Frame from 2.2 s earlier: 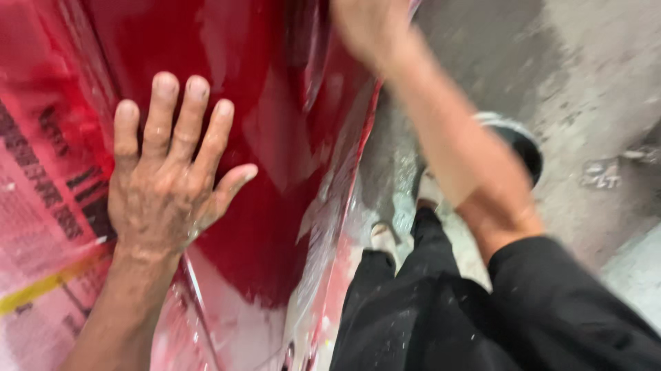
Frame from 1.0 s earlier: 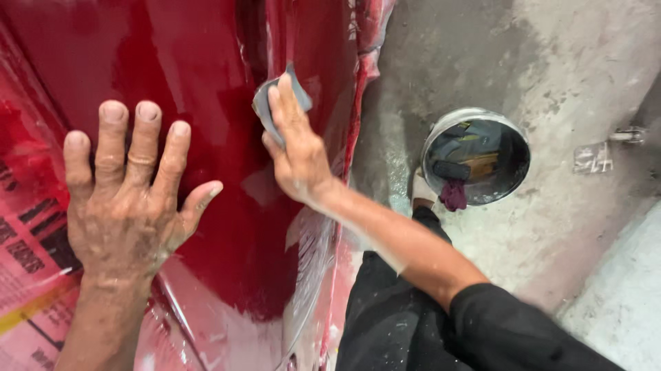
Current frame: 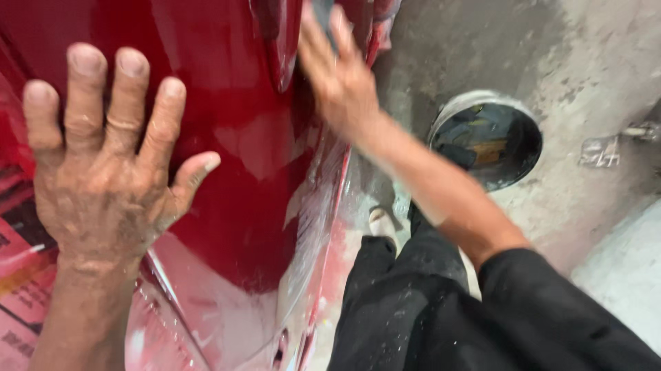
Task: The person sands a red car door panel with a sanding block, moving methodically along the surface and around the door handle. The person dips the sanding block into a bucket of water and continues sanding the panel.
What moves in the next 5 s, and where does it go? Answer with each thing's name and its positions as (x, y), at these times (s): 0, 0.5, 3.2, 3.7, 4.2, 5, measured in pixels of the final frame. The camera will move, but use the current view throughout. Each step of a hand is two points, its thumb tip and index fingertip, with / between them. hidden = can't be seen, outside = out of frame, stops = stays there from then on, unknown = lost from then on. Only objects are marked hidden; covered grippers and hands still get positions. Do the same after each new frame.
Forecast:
dark gray sanding block: (324, 19) hidden hidden (302, 105) (289, 125) (288, 89)
left hand: (211, 158)/(172, 81) (209, 153)/(167, 80) (197, 164)/(150, 89) (197, 165)/(144, 91) (188, 161)/(136, 91) (201, 157)/(151, 82)
right hand: (328, 54)/(303, 26) (320, 80)/(307, 43) (312, 73)/(303, 65) (311, 108)/(292, 63) (301, 128)/(290, 94) (280, 94)/(289, 64)

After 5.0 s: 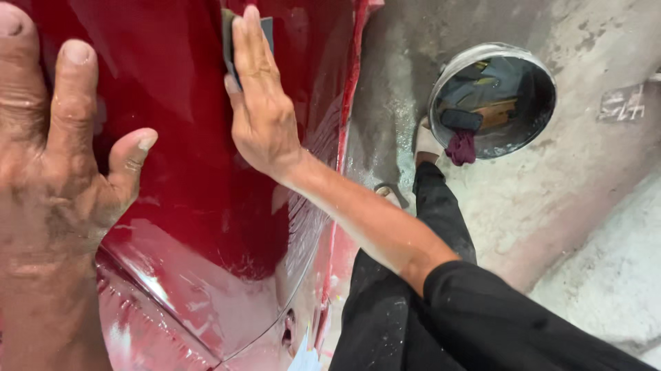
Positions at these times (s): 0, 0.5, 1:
left hand: (146, 135)/(71, 47) (154, 123)/(81, 39) (144, 143)/(90, 66)

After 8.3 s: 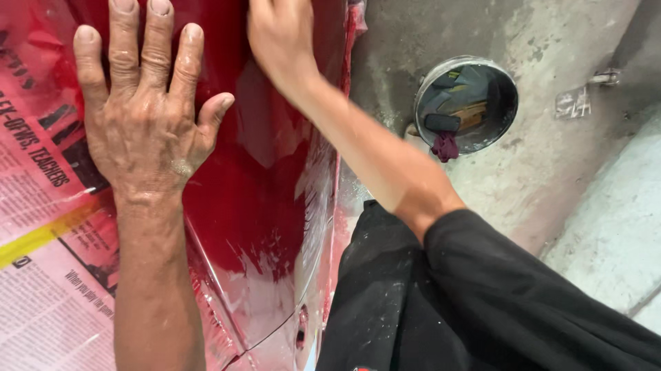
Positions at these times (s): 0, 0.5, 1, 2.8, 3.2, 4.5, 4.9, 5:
left hand: (234, 87)/(189, 29) (241, 88)/(193, 25) (234, 92)/(190, 30) (241, 83)/(193, 25) (249, 62)/(200, 2) (299, 36)/outside (292, 53)/(255, 21) (307, 26)/(279, 19)
right hand: (250, 5)/outside outside outside unknown

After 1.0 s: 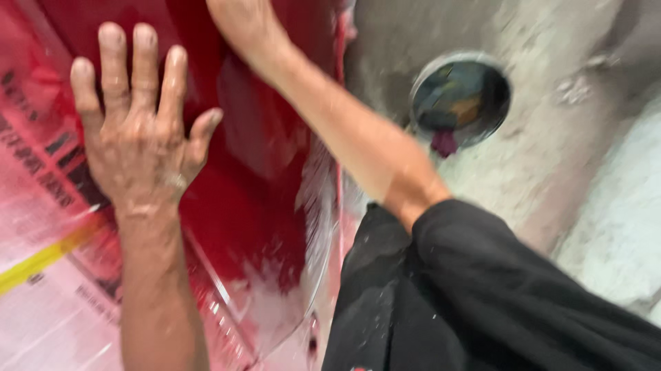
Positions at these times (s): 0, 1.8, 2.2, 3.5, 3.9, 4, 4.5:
left hand: (219, 107)/(175, 54) (228, 98)/(176, 49) (235, 78)/(184, 27) (283, 49)/outside (278, 66)/(241, 39) (289, 39)/(262, 35) outside

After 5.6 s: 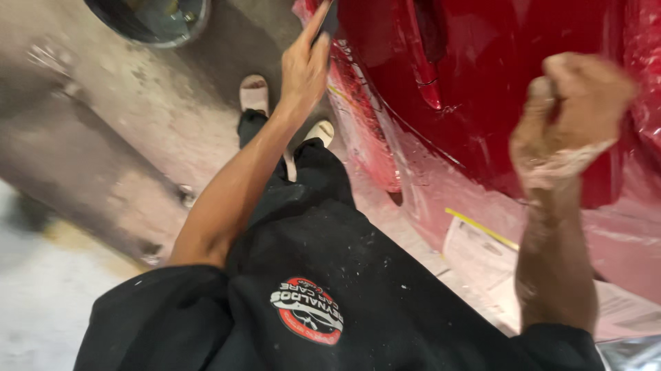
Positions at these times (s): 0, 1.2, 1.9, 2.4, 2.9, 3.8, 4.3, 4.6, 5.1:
left hand: (323, 37)/(322, 7) (395, 65)/(401, 34) (393, 59)/(399, 22) unknown
right hand: (543, 83)/(549, 63) (540, 87)/(554, 51) (525, 82)/(549, 47) (540, 85)/(564, 45) (534, 79)/(559, 44) (533, 90)/(555, 53) (533, 97)/(557, 56) (537, 99)/(561, 59) (536, 84)/(553, 45)

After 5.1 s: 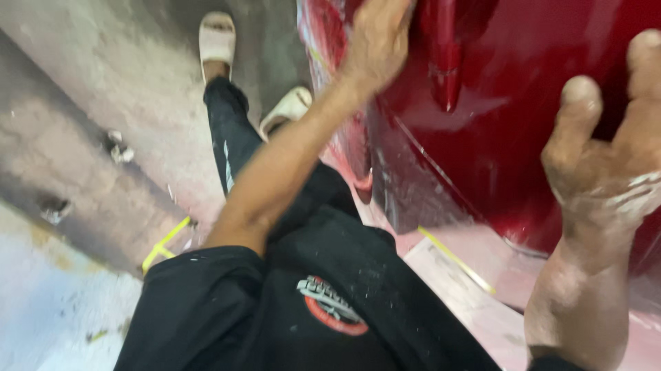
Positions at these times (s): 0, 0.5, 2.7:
left hand: (399, 33)/outside (378, 24)/outside (414, 9)/(421, 9)
right hand: (594, 109)/(635, 59) (593, 112)/(648, 66) (577, 97)/(631, 47)

